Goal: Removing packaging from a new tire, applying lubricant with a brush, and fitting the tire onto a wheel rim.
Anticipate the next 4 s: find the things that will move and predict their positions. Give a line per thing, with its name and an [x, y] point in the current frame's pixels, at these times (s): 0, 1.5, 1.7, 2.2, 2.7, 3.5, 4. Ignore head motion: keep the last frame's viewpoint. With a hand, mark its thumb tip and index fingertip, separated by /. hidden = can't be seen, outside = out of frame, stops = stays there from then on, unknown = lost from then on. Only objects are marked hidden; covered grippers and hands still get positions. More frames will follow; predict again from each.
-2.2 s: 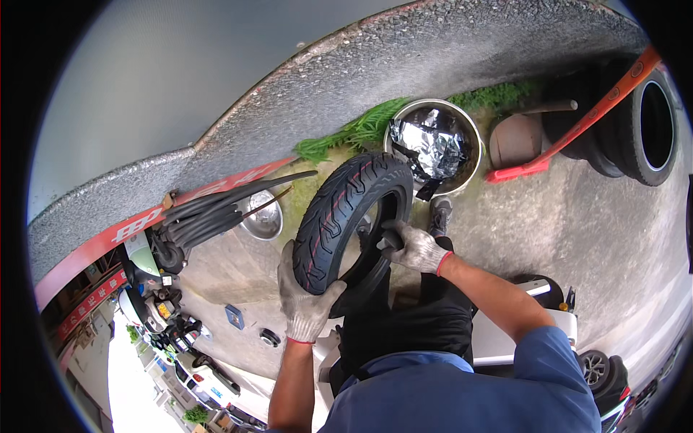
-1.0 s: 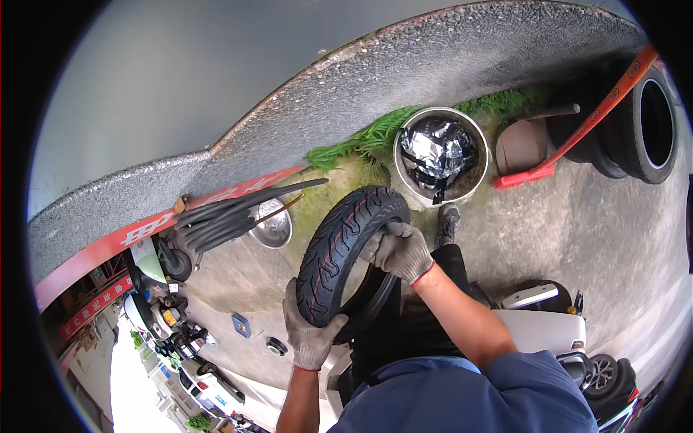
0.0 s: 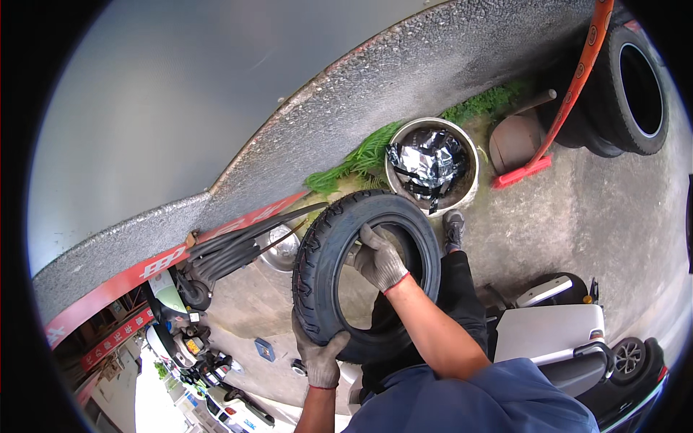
black scooter tire: [366, 276] [402, 265] [404, 260] [343, 292] [336, 302] stops
gold foil label strip: hidden [348, 315] [359, 311] [349, 333] [345, 326] [337, 324] [346, 327]
left hand: [348, 338]/[303, 305] [330, 297]/[354, 283] [326, 303]/[340, 286] [320, 330]/[319, 302] [321, 323]/[317, 310] [313, 330]/[311, 312] [310, 332]/[311, 312]
right hand: [367, 227]/[357, 218] [470, 243]/[449, 237] [482, 219]/[462, 217] [461, 201]/[452, 209] [357, 326]/[354, 314] [349, 328]/[352, 320] [367, 330]/[369, 322]

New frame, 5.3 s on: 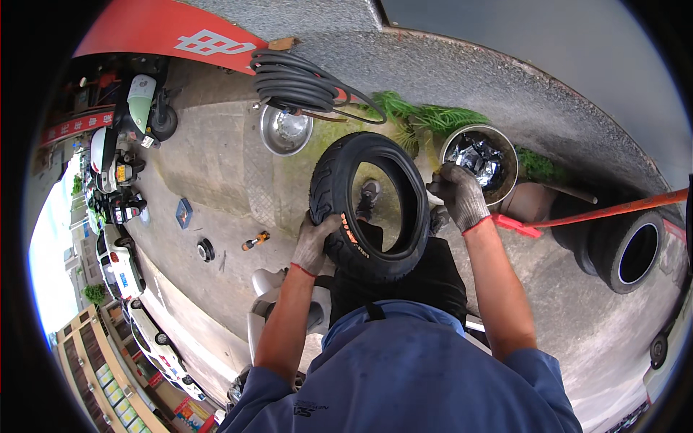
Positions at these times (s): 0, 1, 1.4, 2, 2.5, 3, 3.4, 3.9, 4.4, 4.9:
black scooter tire: [369, 207] [357, 211] [361, 208] [336, 210] [314, 220] [288, 236] [260, 232] [225, 210] [170, 199] [146, 171]
left hand: [336, 218]/[331, 205] [300, 235]/[304, 217] [290, 217]/[301, 207] [258, 219]/[268, 198] [223, 237]/[240, 218] [210, 263]/[227, 246] [206, 256]/[219, 244] [203, 240]/[214, 232] [154, 237]/[164, 230] [140, 181]/[135, 189]
right hand: [446, 172]/[442, 171] [429, 179]/[421, 190] [447, 185]/[437, 180] [435, 204]/[416, 186] [422, 200]/[397, 183] [393, 209]/[370, 186] [327, 201]/[320, 175] [235, 164]/[251, 144] [176, 138]/[188, 138] [190, 122]/[195, 121]

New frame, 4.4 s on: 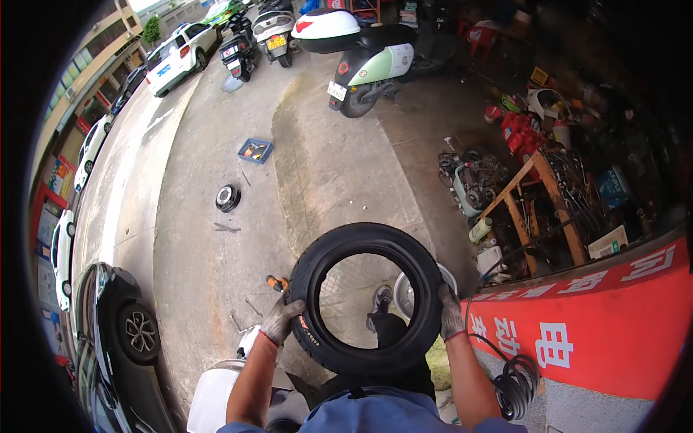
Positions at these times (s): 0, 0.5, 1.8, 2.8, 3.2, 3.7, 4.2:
black scooter tire: [365, 300] [344, 167] [414, 74] [440, 69] [419, 56] [363, 98] [353, 149]
small red plastic bucket: hidden [492, 113] [492, 113] [483, 108] [457, 76] [390, 65] [313, 93]
wooden-handled brush: hidden hidden [495, 95] [484, 92] [452, 78] [383, 56] [304, 79]
left hand: [303, 302]/[303, 283] [331, 168]/[309, 146] [410, 72]/[399, 64] [443, 61]/[425, 57] [422, 58]/[407, 54] [375, 96]/[352, 104] [371, 141]/[355, 166]
right hand: [444, 284]/[435, 280] [424, 222]/[422, 223] [477, 124]/[475, 126] [485, 118]/[485, 121] [469, 84]/[468, 87] [401, 62]/[400, 65] [324, 90]/[324, 92]

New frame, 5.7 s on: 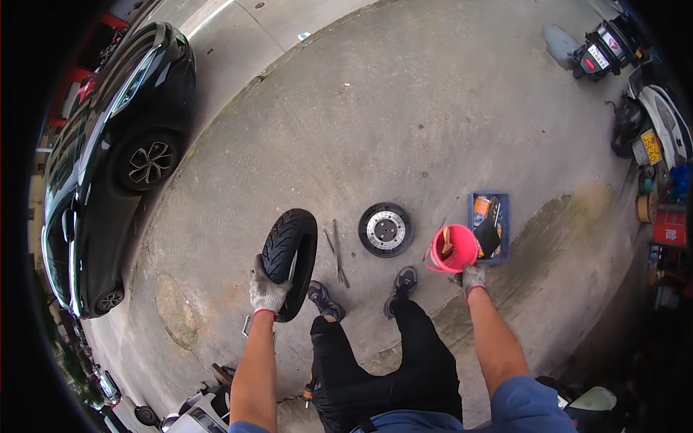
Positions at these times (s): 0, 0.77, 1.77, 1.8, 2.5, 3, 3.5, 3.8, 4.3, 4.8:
black scooter tire: [289, 262] [356, 173] [359, 173] [360, 173] [359, 173] [358, 173] [359, 173] [359, 173] [359, 173] [354, 171]
small red plastic bucket: [454, 249] [442, 176] stops
wooden-handled brush: [446, 244] [437, 172] [434, 172] [435, 172] hidden hidden [432, 182] [430, 180] [422, 170] [412, 159]
left hand: [289, 285]/[258, 257] [348, 173]/[334, 147] [351, 170]/[334, 148] [351, 170]/[335, 148] [351, 170]/[334, 147] [351, 170]/[334, 147] [350, 169]/[334, 146] [351, 169]/[334, 147] [352, 170]/[334, 147] [344, 156]/[328, 144]
right hand: [464, 264]/[463, 262] [457, 183]/[459, 181] [435, 171]/[437, 172] [436, 171]/[437, 172] [438, 175]/[441, 177] [436, 172]/[439, 174] [435, 176]/[435, 177] [433, 178]/[433, 176] [438, 176]/[438, 176] [424, 156]/[420, 154]

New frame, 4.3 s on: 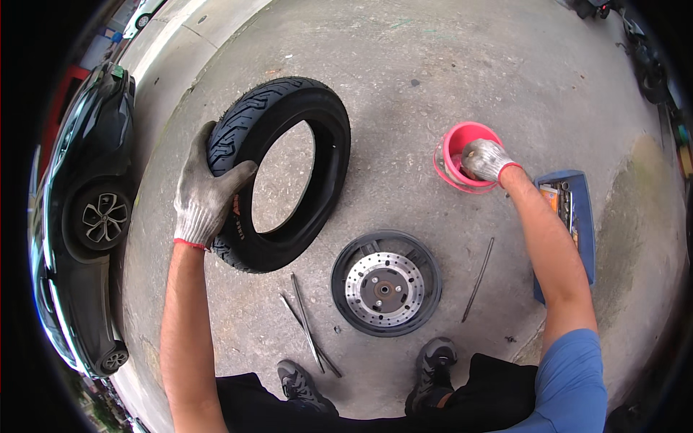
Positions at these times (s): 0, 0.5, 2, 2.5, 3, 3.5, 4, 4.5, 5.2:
black scooter tire: [279, 174] [273, 173] [270, 176] [273, 174] [274, 174] [276, 173] [273, 172] [300, 165] [253, 198]
wooden-handled brush: [438, 140] [409, 110] [340, 190] [351, 142] [352, 127] [322, 110] [295, 171] [483, 149] [341, 137]
left hand: [250, 167]/[211, 126] [231, 138]/[207, 127] [215, 134]/[198, 128] [219, 133]/[201, 125] [217, 130]/[203, 128] [226, 126]/[204, 122] [225, 120]/[203, 117] [248, 153]/[248, 105] [193, 175]/[186, 147]
right hand: [468, 158]/[468, 158] [437, 109]/[426, 108] [336, 191]/[336, 188] [354, 164]/[352, 152] [363, 123]/[360, 124] [343, 111]/[338, 111] [316, 157]/[309, 152] [485, 133]/[490, 136] [369, 132]/[358, 132]

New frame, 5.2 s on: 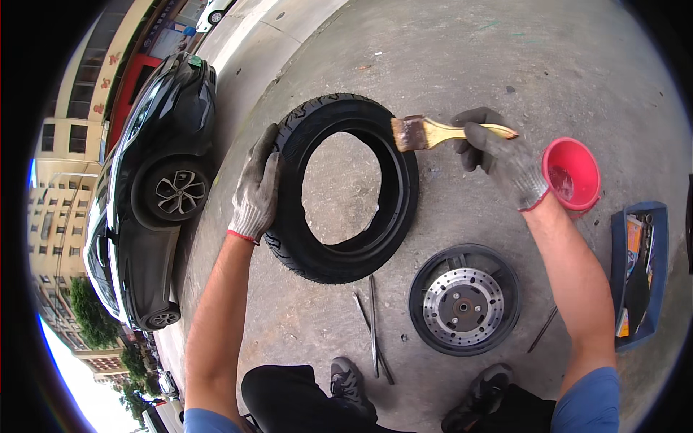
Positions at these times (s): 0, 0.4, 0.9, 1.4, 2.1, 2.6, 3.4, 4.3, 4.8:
black scooter tire: [341, 188] [340, 184] [346, 180] [347, 180] [349, 180] [349, 179] [347, 186] [334, 225] [310, 228]
wooden-handled brush: [442, 132] [383, 123] [343, 201] [412, 201] [415, 208] [427, 145] [591, 152] [548, 165] [548, 165]
left hand: [277, 156]/[271, 127] [271, 150]/[274, 126] [279, 141]/[282, 117] unknown
right hand: [472, 130]/[460, 129] [379, 132]/[377, 127] [367, 187]/[361, 193] [401, 205]/[403, 203] [423, 213]/[417, 203] [432, 133]/[433, 135] [588, 149]/[588, 140] [493, 212]/[497, 196] [439, 196]/[444, 177]

